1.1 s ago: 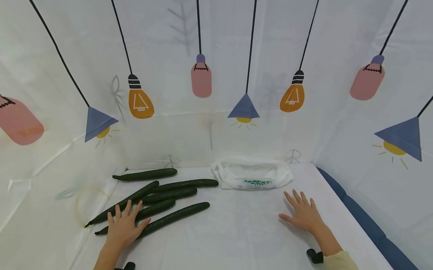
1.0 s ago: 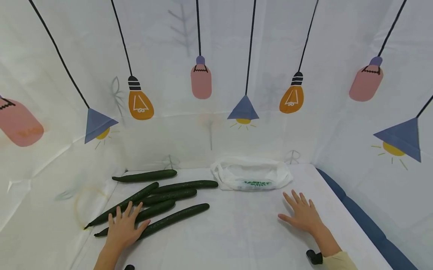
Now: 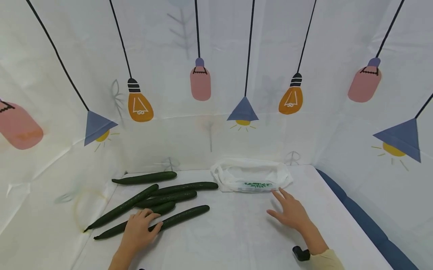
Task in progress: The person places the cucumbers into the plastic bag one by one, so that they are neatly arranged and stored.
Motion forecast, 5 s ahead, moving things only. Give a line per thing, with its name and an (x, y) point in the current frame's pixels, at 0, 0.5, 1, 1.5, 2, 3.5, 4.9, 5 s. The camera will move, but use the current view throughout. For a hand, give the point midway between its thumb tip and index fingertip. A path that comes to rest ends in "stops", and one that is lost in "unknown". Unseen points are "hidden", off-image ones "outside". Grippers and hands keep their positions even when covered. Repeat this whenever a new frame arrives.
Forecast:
long slender cucumber: (166, 224) (166, 224) (166, 224) (166, 224) (166, 224) (166, 223) (192, 193) (195, 190)
left hand: (160, 224) (175, 224) (183, 223) (180, 225) (179, 225) (179, 223) (202, 195) (205, 191)
right hand: (273, 203) (272, 191) (279, 177) (281, 174) (279, 173) (278, 176) (273, 177) (272, 177)

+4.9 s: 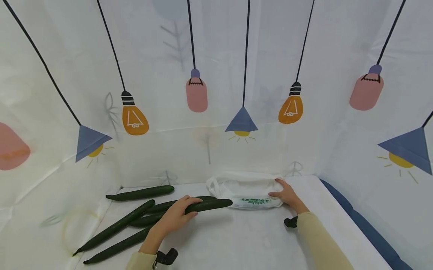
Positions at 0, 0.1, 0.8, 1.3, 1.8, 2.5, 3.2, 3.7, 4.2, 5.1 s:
long slender cucumber: (189, 208) (192, 205) (215, 186) (232, 177) (242, 176) (247, 179) (243, 181) (242, 184) stops
left hand: (200, 210) (203, 207) (225, 188) (242, 179) (253, 179) (257, 181) (252, 183) (250, 186) (244, 188) (236, 198)

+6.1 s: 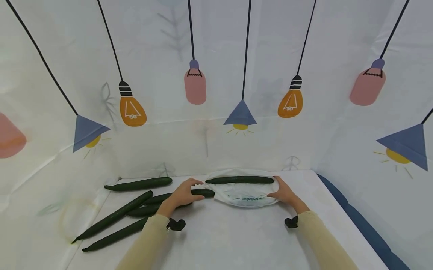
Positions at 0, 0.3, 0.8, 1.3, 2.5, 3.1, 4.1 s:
long tapered cucumber: (127, 229) (127, 229) (127, 229) (127, 229) (128, 229) (135, 224) (167, 201)
left hand: (203, 193) (190, 197) (167, 208) (152, 218) (143, 229) (149, 225) (180, 203)

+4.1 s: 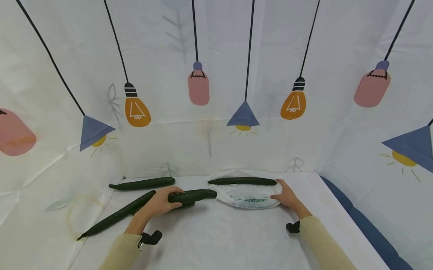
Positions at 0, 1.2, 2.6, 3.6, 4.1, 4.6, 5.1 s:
long tapered cucumber: (170, 200) (214, 186) (250, 180) (248, 184) stops
left hand: (182, 202) (225, 189) (263, 185) (259, 189) (258, 189) stops

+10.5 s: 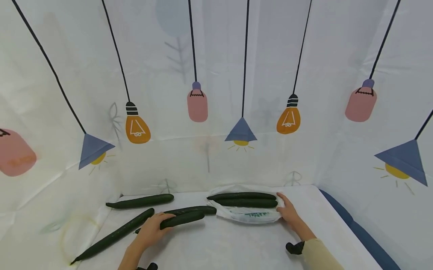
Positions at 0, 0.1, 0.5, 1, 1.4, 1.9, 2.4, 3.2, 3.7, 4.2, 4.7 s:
shorter thick cucumber: (170, 222) (173, 221) (187, 214) (202, 210) (211, 206) (221, 204) (231, 203) (245, 202) (248, 201) (249, 200) (249, 204)
left hand: (173, 226) (176, 224) (190, 218) (206, 214) (214, 211) (224, 209) (233, 208) (248, 208) (252, 207) stops

